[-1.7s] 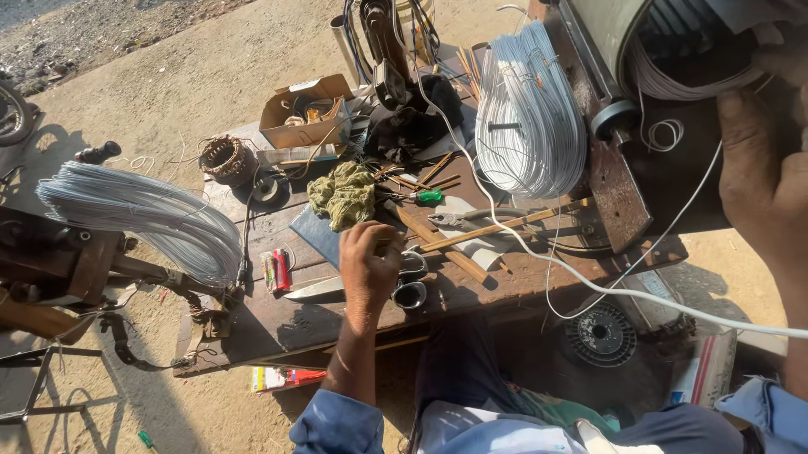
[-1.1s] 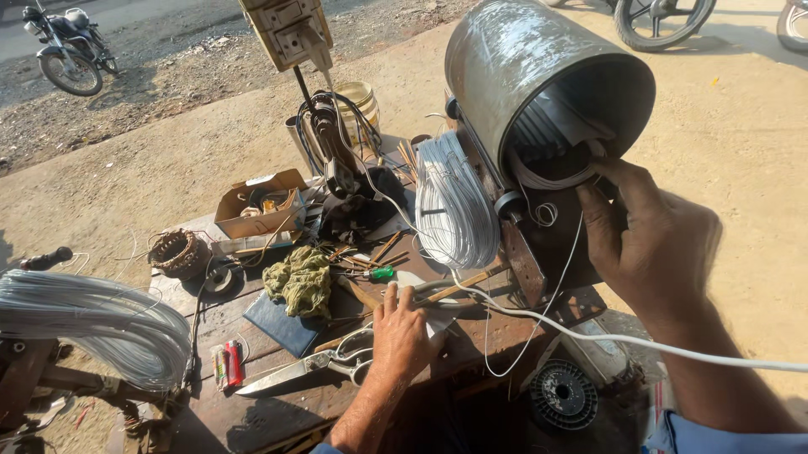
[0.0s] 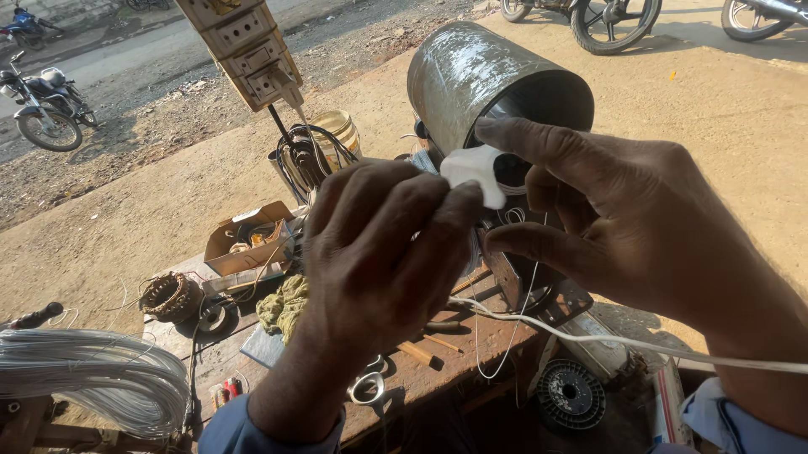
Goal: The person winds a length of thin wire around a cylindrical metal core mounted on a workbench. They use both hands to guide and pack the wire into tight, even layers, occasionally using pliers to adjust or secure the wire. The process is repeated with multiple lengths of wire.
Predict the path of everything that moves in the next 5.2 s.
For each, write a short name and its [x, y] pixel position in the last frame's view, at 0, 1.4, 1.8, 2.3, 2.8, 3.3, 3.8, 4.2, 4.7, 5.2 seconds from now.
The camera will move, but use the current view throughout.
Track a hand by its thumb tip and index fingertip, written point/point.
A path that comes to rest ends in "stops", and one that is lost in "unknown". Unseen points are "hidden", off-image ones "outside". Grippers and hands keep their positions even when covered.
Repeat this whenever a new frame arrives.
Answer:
white insulation paper piece: [473, 173] [535, 136] hidden hidden hidden hidden hidden hidden hidden hidden
flat wooden wedge tool: hidden [553, 191] [561, 194] [563, 193] [531, 201] [519, 189] [513, 185] [516, 194] [514, 197] [499, 177]
left hand: [470, 211]/[469, 192] [523, 108]/[526, 43] [507, 83]/[563, 55] [512, 87]/[551, 67] [521, 98]/[534, 70] [480, 100]/[510, 71] [496, 131]/[514, 65] [482, 163]/[463, 62] [477, 149]/[464, 58] [475, 159]/[456, 85]
right hand: [509, 251]/[502, 143] [588, 199]/[586, 170] [602, 207]/[589, 182] [601, 206]/[588, 181] [571, 207]/[554, 183] [561, 194]/[544, 185] [542, 187]/[528, 176] [545, 197]/[524, 181] [536, 186]/[518, 165] [523, 162]/[516, 153]

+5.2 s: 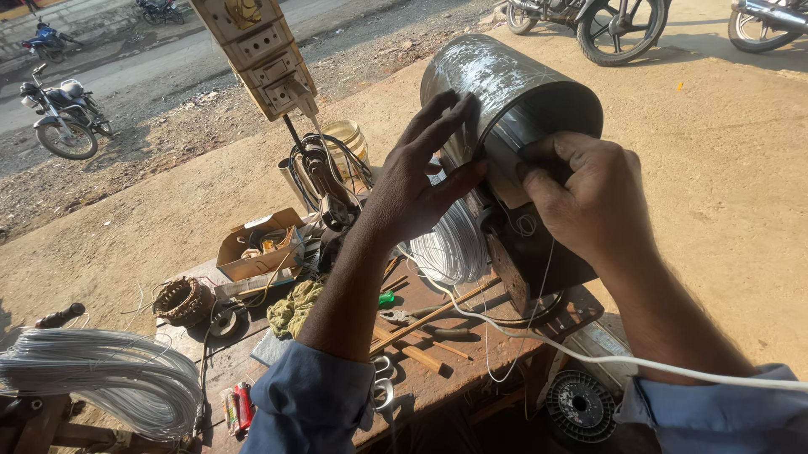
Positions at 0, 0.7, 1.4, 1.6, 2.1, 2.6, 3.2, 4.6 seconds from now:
left hand: [483, 167]/[466, 96] [504, 187]/[469, 95] [423, 219]/[399, 190] [315, 239]/[309, 226] [411, 248]/[408, 237] [442, 259]/[436, 249] [423, 249]/[414, 252] [410, 200]/[391, 186]
right hand: [531, 170]/[524, 161] [547, 160]/[544, 144] [570, 276]/[559, 248] [571, 295]/[557, 264] [570, 283]/[573, 246] [548, 327]/[551, 295] [645, 272]/[663, 271] [487, 267]/[503, 247]

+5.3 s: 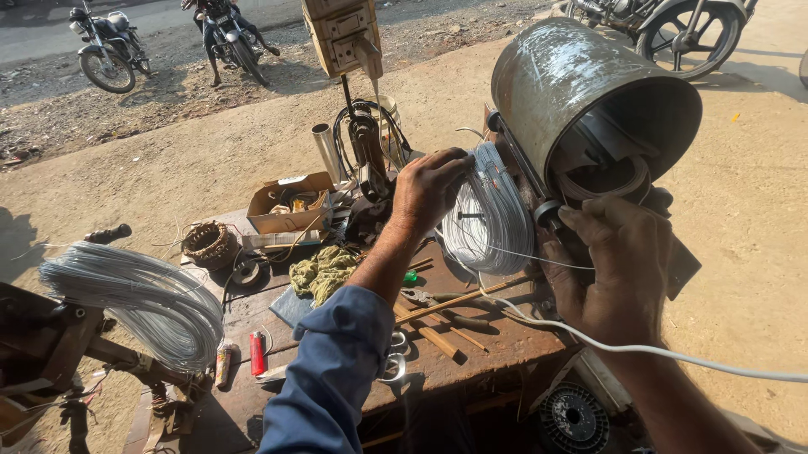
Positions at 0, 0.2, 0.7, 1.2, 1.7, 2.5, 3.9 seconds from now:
coil of white winding wire: [482, 217] [478, 216] [429, 241] [404, 248] [523, 317] [648, 341] [681, 289]
left hand: [469, 174]/[472, 161] [450, 175]/[452, 164] [411, 205]/[418, 191] [353, 223]/[359, 194] [506, 233]/[522, 219] [604, 241]/[637, 180] [564, 271]/[581, 275]
right hand: [546, 245]/[565, 211] [550, 244]/[565, 211] [543, 249]/[556, 225] [588, 283]/[651, 266] [570, 311]/[600, 288] [790, 269]/[778, 290] [779, 283]/[771, 291]

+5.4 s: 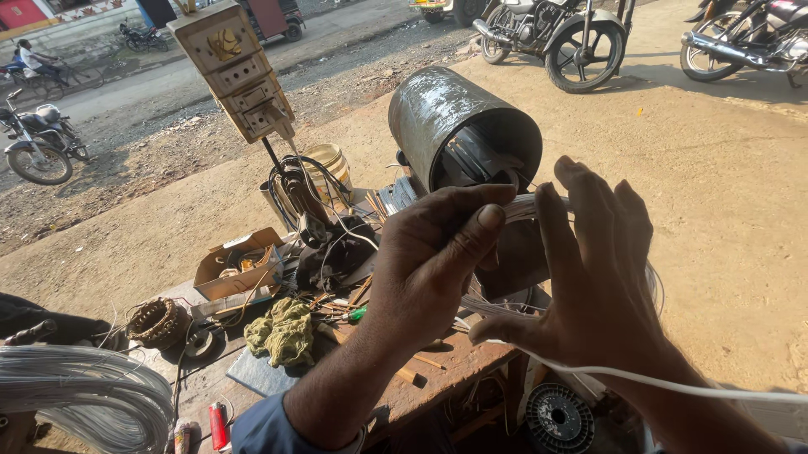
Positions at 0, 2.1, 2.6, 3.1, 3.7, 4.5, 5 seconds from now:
coil of white winding wire: [537, 252] hidden hidden hidden [541, 295] [560, 326] [565, 323]
left hand: [491, 218]/[508, 199] [298, 297]/[303, 294] [249, 231]/[249, 222] [439, 176]/[461, 172] [502, 216]/[520, 211] [538, 232]/[532, 200] [558, 255]/[567, 255]

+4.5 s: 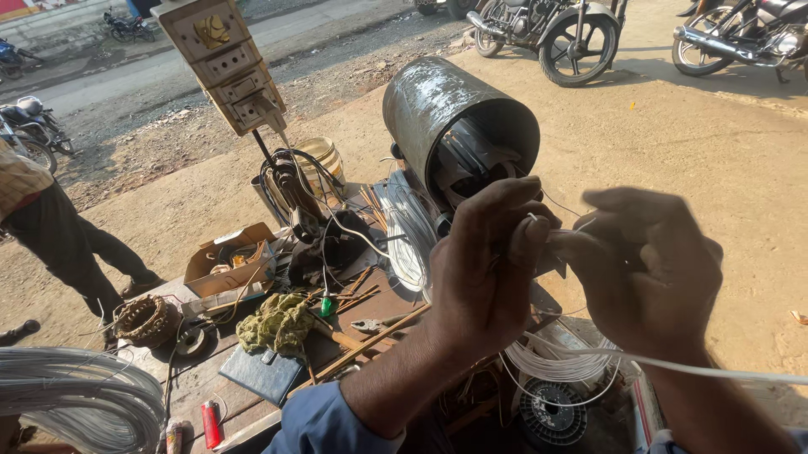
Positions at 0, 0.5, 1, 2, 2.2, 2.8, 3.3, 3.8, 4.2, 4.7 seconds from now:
coil of white winding wire: [555, 322] [560, 318] [544, 319] [537, 273] [544, 270] [546, 272] [532, 250] [533, 296] [563, 292] [582, 260]
left hand: [533, 227]/[528, 194] [553, 250]/[562, 250] [521, 264]/[518, 244] [506, 233]/[492, 139] [510, 250]/[536, 139] [504, 175]/[516, 166] [444, 130]/[492, 151] [430, 137]/[476, 158] [457, 121]/[497, 128] [477, 254]/[472, 218]
right hand: [562, 236]/[589, 208] [576, 239]/[586, 218] [551, 255]/[552, 232] [596, 230]/[580, 213] [584, 213]/[571, 194] [560, 241]/[581, 178] [534, 305]/[603, 204] [639, 278]/[643, 206] [533, 233]/[543, 206] [561, 192]/[560, 181]

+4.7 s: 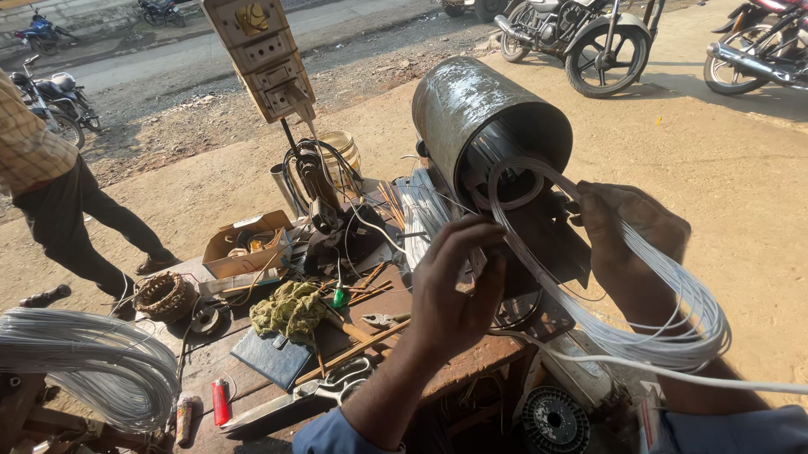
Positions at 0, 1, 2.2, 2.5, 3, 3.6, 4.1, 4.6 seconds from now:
coil of white winding wire: [603, 271] [554, 267] [539, 266] [529, 267] [514, 263] [500, 253] [508, 253] [518, 247]
left hand: [498, 257]/[496, 221] [501, 280]/[497, 262] [339, 220]/[344, 213] [322, 292]/[319, 261] [437, 261]/[431, 193] [445, 218]/[442, 192] [455, 220]/[444, 197] [454, 216]/[457, 193]
right hand: [588, 201]/[587, 190] [546, 207]/[551, 198] [543, 213]/[545, 203] [536, 218]/[543, 207] [528, 220]/[535, 205] [515, 212]/[523, 193] [526, 213]/[536, 201] [550, 208]/[543, 198]

